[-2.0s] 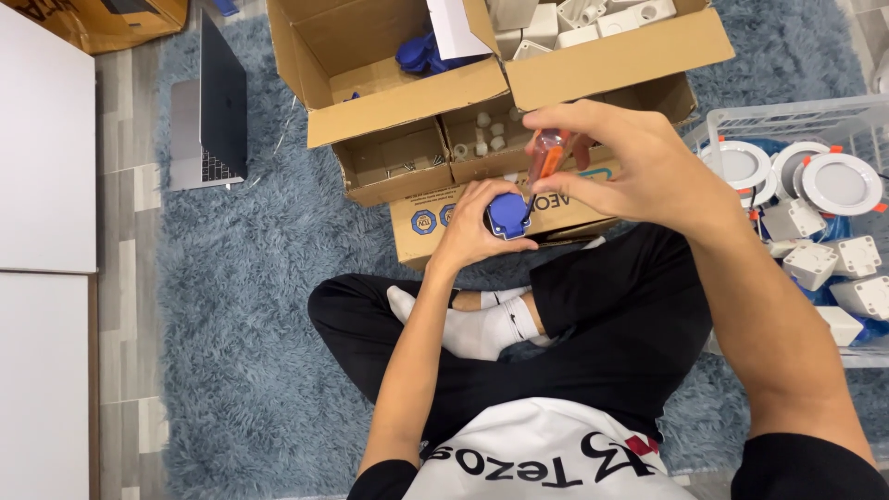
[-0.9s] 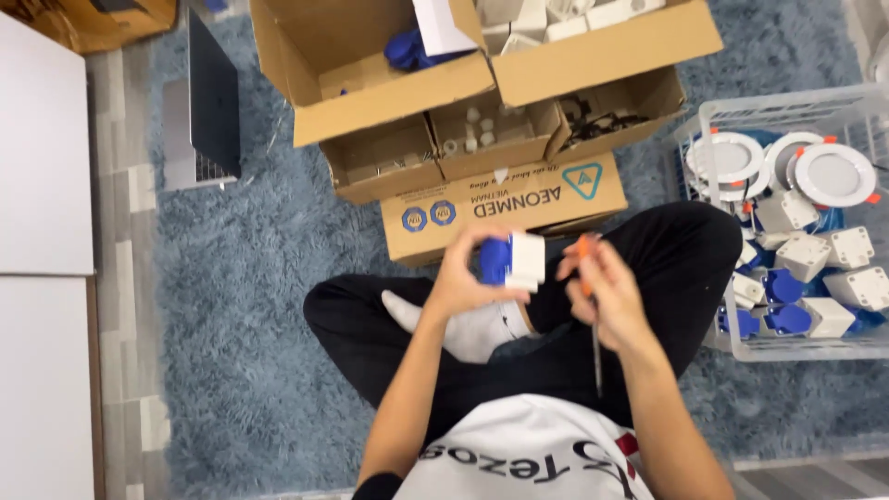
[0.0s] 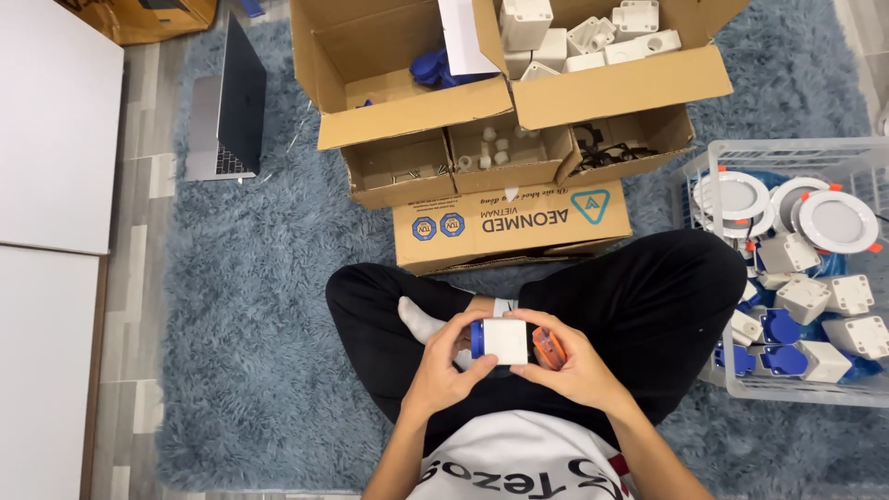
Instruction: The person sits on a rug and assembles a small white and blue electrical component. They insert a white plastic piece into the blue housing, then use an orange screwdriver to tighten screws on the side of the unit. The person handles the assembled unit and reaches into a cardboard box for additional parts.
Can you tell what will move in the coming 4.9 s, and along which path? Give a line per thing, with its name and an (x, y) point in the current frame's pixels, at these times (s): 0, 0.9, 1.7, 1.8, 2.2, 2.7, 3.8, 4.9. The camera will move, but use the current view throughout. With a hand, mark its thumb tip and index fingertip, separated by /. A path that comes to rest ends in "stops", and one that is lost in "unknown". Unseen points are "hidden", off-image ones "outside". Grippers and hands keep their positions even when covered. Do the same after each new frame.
left hand: (497, 355)/(491, 318) (501, 362)/(487, 307) (501, 360)/(485, 302) (501, 360)/(489, 307) (509, 376)/(502, 321) (505, 367)/(494, 318) (511, 382)/(508, 330) (514, 387)/(490, 306)
right hand: (515, 369)/(512, 315) (534, 371)/(531, 311) (528, 373)/(528, 309) (523, 379)/(524, 309) (529, 352)/(520, 307) (521, 377)/(521, 297) (531, 349)/(514, 325) (525, 358)/(521, 309)

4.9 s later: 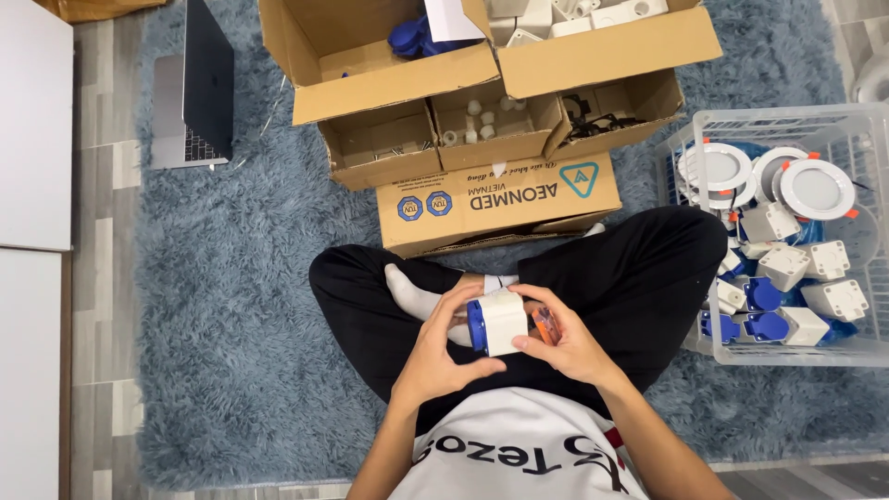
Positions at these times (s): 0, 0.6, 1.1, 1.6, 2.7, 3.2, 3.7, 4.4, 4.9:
white and blue socket unit: (497, 324) (498, 323) (494, 323) (487, 322) (757, 266) (817, 307) stops
orange screwdriver: (545, 326) (543, 323) (537, 320) (539, 328) (802, 295) (874, 316) (687, 258) (637, 255) (633, 255)
left hand: (508, 368)/(480, 288) (503, 353)/(495, 308) (500, 348)/(484, 295) (485, 333)/(478, 296) (436, 298)/(427, 278) (443, 302)/(436, 286) (437, 294)/(435, 280) (402, 32)/(396, 4) (388, 56)/(392, 12)
right hand: (517, 339)/(512, 291) (521, 328)/(507, 287) (517, 332)/(503, 284) (508, 348)/(502, 292) (738, 277)/(793, 262) (833, 301)/(882, 300) (685, 258)/(695, 246) (616, 248)/(626, 233) (613, 246)/(623, 233)

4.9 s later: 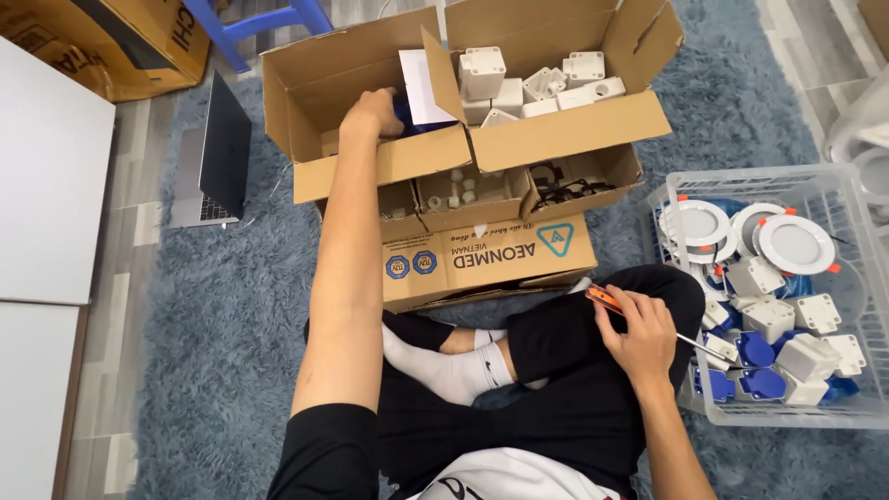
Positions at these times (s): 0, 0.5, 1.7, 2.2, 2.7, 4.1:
orange screwdriver: (622, 308) (625, 308) (533, 244) stops
blue socket housing with black terminals: (401, 111) (399, 104) (473, 277) (479, 276) (479, 276) (468, 277)
left hand: (387, 128)/(392, 91) (379, 124)/(391, 99) (484, 297)/(471, 264) (488, 295)/(477, 264) (488, 297)/(475, 263) (473, 307)/(469, 292)
right hand: (602, 300)/(610, 287) (603, 300)/(611, 287) (528, 254)/(524, 239) (565, 187)/(573, 188) (579, 187)/(579, 183) (510, 270)/(515, 264)

